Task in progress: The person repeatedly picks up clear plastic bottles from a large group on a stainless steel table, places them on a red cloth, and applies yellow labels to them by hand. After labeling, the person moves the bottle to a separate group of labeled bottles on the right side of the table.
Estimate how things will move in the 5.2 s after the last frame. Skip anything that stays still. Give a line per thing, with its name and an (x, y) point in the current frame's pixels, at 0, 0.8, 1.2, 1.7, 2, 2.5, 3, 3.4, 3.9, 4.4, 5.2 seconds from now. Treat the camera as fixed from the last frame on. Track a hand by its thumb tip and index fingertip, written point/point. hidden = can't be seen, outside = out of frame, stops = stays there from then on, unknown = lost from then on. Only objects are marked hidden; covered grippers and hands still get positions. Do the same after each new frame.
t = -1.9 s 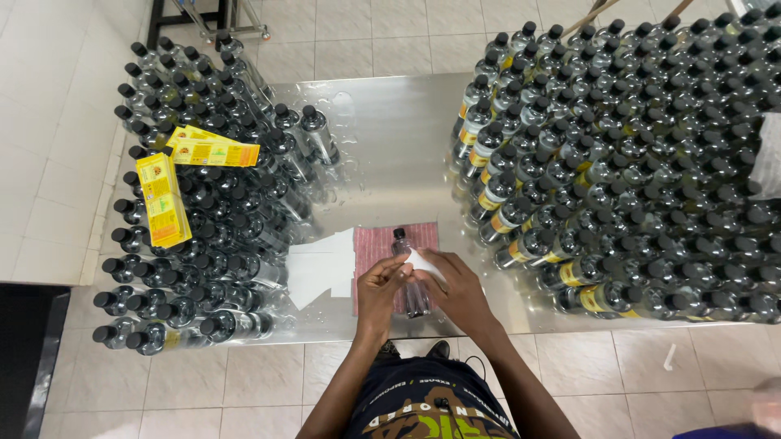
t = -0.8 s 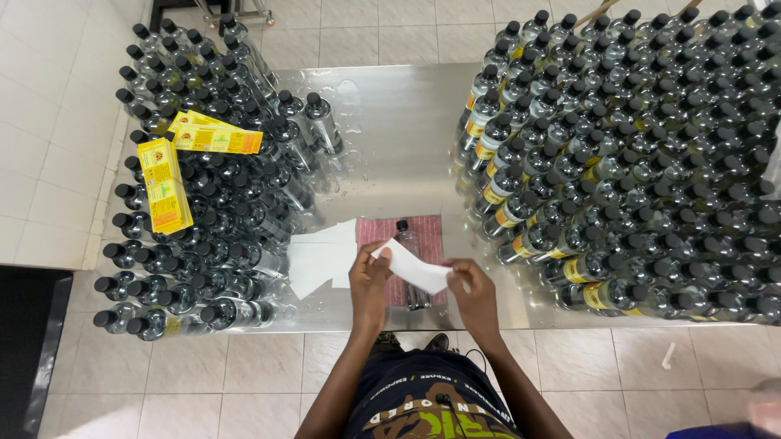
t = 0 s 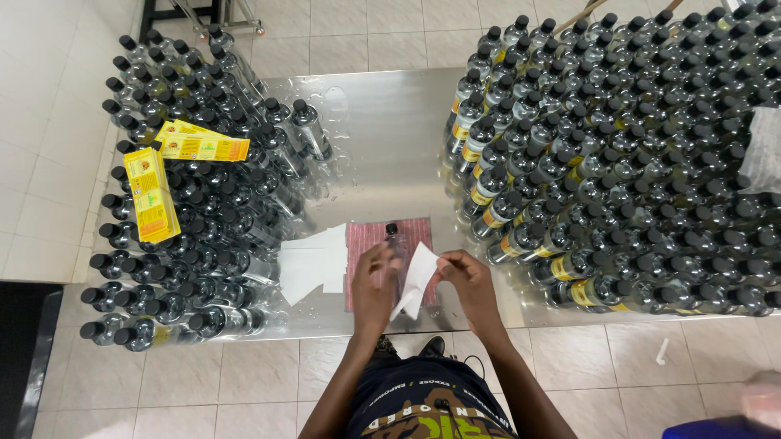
yellow label: (417, 278) (416, 264) (403, 274) (431, 243) (437, 229) (403, 258) (401, 281) (401, 273) stops
white label backing paper: hidden hidden (394, 267) (316, 265) (308, 268) stops
left hand: (393, 265)/(382, 244) (412, 278)/(414, 259) (382, 269)/(391, 265) (292, 272)/(298, 272) (326, 281)/(298, 281) (395, 262)/(394, 261) (390, 281)/(388, 281) (390, 274)/(389, 278) stops
right hand: (439, 261)/(434, 260) (420, 273)/(415, 267) (411, 272)/(406, 265) (456, 236)/(452, 232) (454, 232)/(451, 229) (400, 273)/(401, 252) (417, 279)/(418, 278) (412, 267)/(417, 266) stops

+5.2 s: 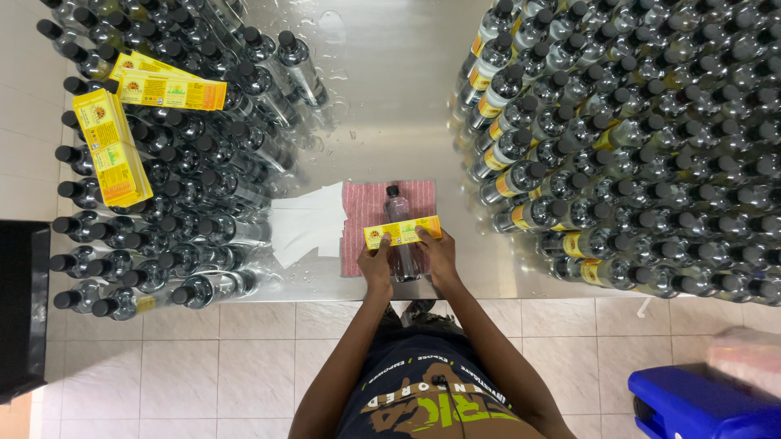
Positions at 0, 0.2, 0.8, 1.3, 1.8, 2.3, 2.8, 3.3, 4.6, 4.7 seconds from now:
clear plastic bottle with black cap: (402, 234) (402, 234) (401, 229) (392, 262) (450, 285) (461, 260) (475, 276) (442, 274) (541, 236) (545, 232)
yellow label: (403, 232) (402, 233) (401, 228) (392, 268) (455, 296) (469, 286) (482, 276) (452, 270) (528, 237) (533, 233)
left hand: (390, 233)/(388, 239) (391, 232)/(389, 239) (390, 233)/(390, 235) (364, 198)/(373, 180) (442, 213)/(442, 213) (452, 209)/(443, 213) (447, 215)/(454, 210) (397, 211)/(430, 214) (408, 240)/(422, 237) (381, 228)/(395, 225)
right hand: (413, 227)/(420, 224) (412, 228)/(420, 225) (401, 264)/(451, 232) (430, 305)/(417, 242) (458, 251)/(478, 185) (450, 255)/(493, 201) (481, 293)/(474, 258) (469, 293)/(439, 276) (510, 242)/(539, 244) (510, 235)/(535, 246)

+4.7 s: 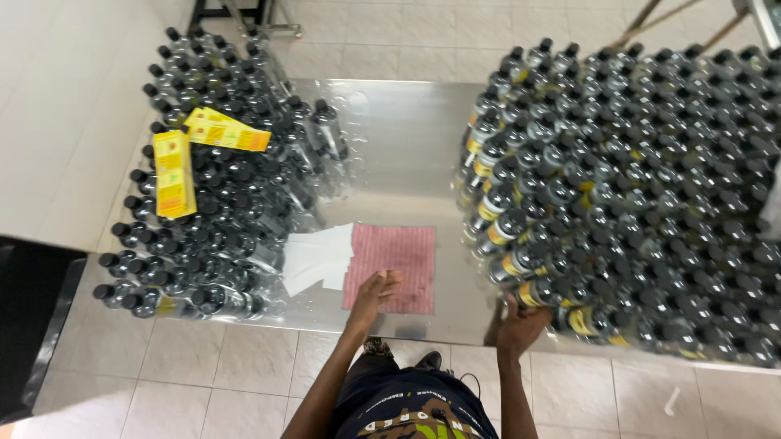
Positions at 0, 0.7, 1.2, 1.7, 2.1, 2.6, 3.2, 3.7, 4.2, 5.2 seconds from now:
clear plastic bottle with black cap: (328, 129) (328, 129) (358, 151) (402, 274) (390, 266) stops
yellow label: hidden (240, 135) (249, 138) (225, 129) (363, 209) (404, 247) (431, 259) (444, 275) (420, 259) (431, 263)
white label backing paper: hidden hidden hidden hidden hidden hidden hidden (448, 265) (406, 244) (435, 262)
left hand: (383, 270)/(397, 271) (249, 161)/(245, 140) (263, 160)/(267, 147) (247, 136)/(249, 129) (344, 208)/(340, 204) (394, 246)/(395, 235) (432, 267)/(436, 259) (434, 271)/(436, 262) (388, 241)/(386, 228) (414, 264)/(423, 246)
right hand: (508, 295)/(532, 307) (354, 170)/(373, 140) (352, 165)/(370, 152) (394, 279)/(412, 279) (396, 245)/(406, 223) (404, 258)/(410, 239) (444, 272)/(439, 256) (465, 267)/(460, 274) (463, 297)/(452, 309) (450, 256)/(450, 251)

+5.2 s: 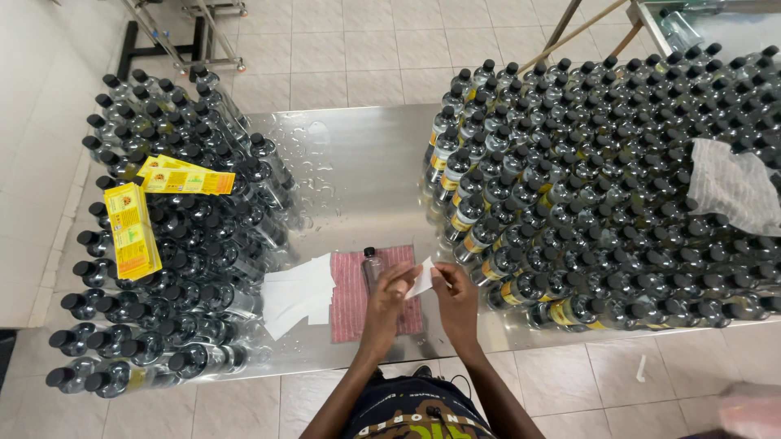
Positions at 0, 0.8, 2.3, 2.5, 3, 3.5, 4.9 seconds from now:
yellow label: (419, 280) (353, 273) (382, 298) (383, 300) (378, 294) stops
white label backing paper: (421, 278) (330, 282) (294, 296) stops
left hand: (404, 284)/(408, 264) (305, 277)/(310, 274) (360, 301)/(357, 303) (362, 300)/(360, 304) (360, 296)/(358, 300) (364, 294)/(361, 300) (367, 293)/(365, 299)
right hand: (435, 270)/(433, 266) (393, 263)/(386, 258) (396, 307)/(396, 301) (387, 295)/(393, 300) (381, 288)/(389, 292) (382, 285)/(392, 290) (361, 311)/(408, 283)

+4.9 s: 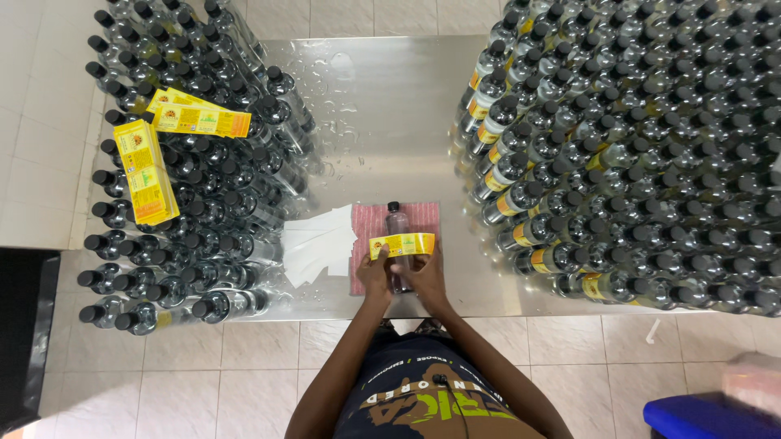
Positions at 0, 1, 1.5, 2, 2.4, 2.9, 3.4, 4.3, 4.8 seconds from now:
clear plastic bottle with black cap: (398, 248) (453, 276) (460, 245) (464, 258) (458, 283) (421, 262) (500, 289) (560, 264) (560, 264)
yellow label: (402, 245) hidden hidden (472, 267) (456, 277) (427, 271) (492, 297) (551, 264) (551, 264)
left hand: (388, 246)/(386, 252) (449, 215)/(454, 214) (456, 207)/(455, 208) (447, 213)/(445, 210) (409, 222)/(431, 211) (395, 224)/(410, 228) (503, 277)/(515, 265) (403, 294)/(407, 284) (305, 287)/(319, 275)
right hand: (382, 267)/(431, 240) (471, 239)/(475, 184) (453, 250)/(494, 202) (464, 294)/(468, 257) (489, 301)/(446, 324) (420, 307)/(452, 265) (471, 306)/(496, 288) (533, 295)/(570, 304) (359, 227)/(357, 208)

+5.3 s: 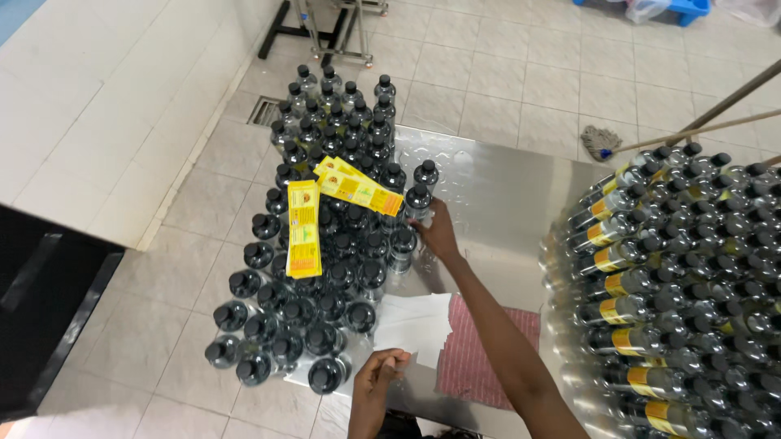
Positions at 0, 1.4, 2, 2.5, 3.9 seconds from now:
clear plastic bottle with black cap: (417, 210) hidden hidden (503, 335) (503, 335)
yellow label: (362, 189) (366, 191) (370, 180) (441, 291) (605, 414)
left hand: (390, 356)/(404, 353) (418, 353)/(430, 354) (416, 348)/(427, 350) (407, 280)/(408, 275) (562, 381)/(562, 368)
right hand: (407, 218)/(427, 197) (390, 205)/(402, 189) (402, 179)/(403, 184) (461, 324)/(463, 321) (571, 405)/(573, 374)

